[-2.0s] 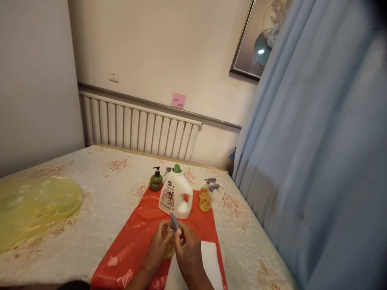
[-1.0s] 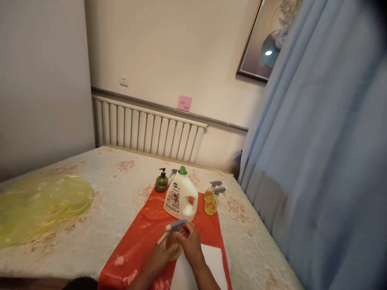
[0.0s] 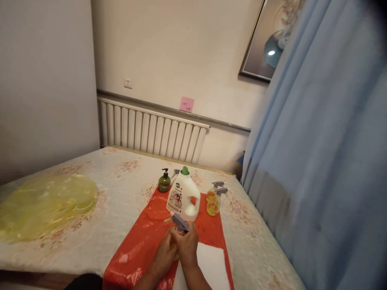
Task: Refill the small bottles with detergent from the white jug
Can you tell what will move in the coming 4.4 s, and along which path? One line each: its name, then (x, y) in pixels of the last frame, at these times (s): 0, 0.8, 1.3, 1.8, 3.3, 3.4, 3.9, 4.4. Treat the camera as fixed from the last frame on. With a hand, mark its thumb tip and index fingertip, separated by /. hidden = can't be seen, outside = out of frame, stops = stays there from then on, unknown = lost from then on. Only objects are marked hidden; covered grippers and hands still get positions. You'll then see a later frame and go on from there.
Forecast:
yellow spray bottle with grey trigger head: (177, 239) (178, 238) (178, 238) (177, 243) (217, 220) (218, 219) stops
left hand: (183, 240)/(182, 227) (182, 239)/(179, 226) (182, 240)/(180, 226) (174, 247)/(167, 226) (139, 243)/(140, 238) stops
right hand: (176, 229)/(180, 229) (178, 231)/(181, 230) (179, 232)/(180, 231) (178, 235)/(181, 228) (218, 218)/(220, 214) (219, 217)/(219, 213) (218, 214)/(218, 210) (217, 213)/(217, 208)

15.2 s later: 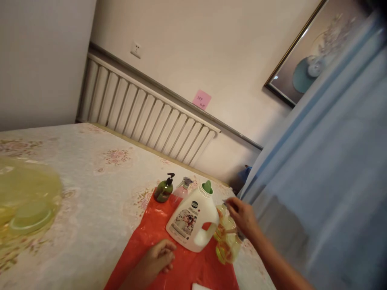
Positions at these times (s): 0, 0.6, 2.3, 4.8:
clear plastic spray bottle: (180, 194) (179, 193) (187, 275) (184, 282)
grey spray head with pale green trigger and tube: (187, 182) (187, 181) (202, 238) (199, 244)
right hand: (228, 206)/(224, 206) (190, 186)/(187, 182) (201, 240)/(204, 246) (194, 256)/(201, 231)

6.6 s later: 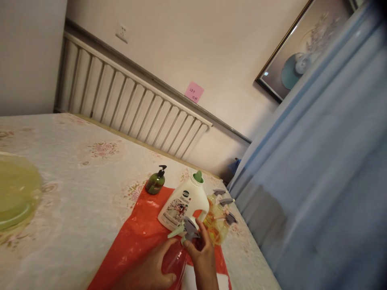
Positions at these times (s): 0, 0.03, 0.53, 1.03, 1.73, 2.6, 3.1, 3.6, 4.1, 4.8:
clear plastic spray bottle: (174, 261) (174, 261) (174, 262) (175, 262) (174, 262) (173, 256) (173, 253) (173, 250) stops
grey spray head with pale green trigger and tube: (190, 230) (190, 230) (190, 228) (189, 229) (190, 228) (224, 219) (234, 225) (235, 249) (230, 236) (197, 250)
right hand: (185, 239)/(195, 219) (186, 239)/(196, 218) (184, 240)/(195, 221) (186, 241)/(193, 221) (186, 241)/(195, 220) (219, 224)/(225, 211) (228, 230)/(232, 222) (232, 254)/(236, 252) (226, 244)/(230, 235) (206, 259)/(196, 248)

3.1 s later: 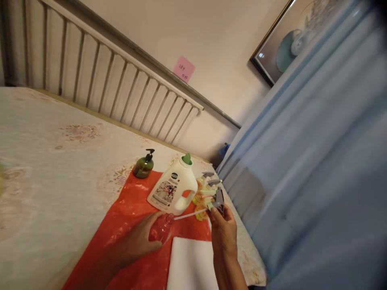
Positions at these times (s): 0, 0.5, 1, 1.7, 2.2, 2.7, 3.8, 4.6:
grey spray head with pale green trigger and tube: (218, 201) (218, 221) (215, 211) (184, 225) (179, 226) stops
left hand: (157, 243)/(164, 212) (157, 237)/(164, 209) (157, 238)/(163, 209) (156, 239)/(163, 210) (157, 240)/(163, 210) (155, 238)/(161, 209) (156, 242)/(164, 211) (151, 252)/(162, 217)
right hand: (213, 206)/(217, 200) (216, 225)/(219, 224) (211, 218)/(214, 210) (193, 231)/(184, 224) (187, 230)/(180, 226) (187, 232)/(179, 229) (185, 234)/(179, 230) (188, 191)/(187, 188)

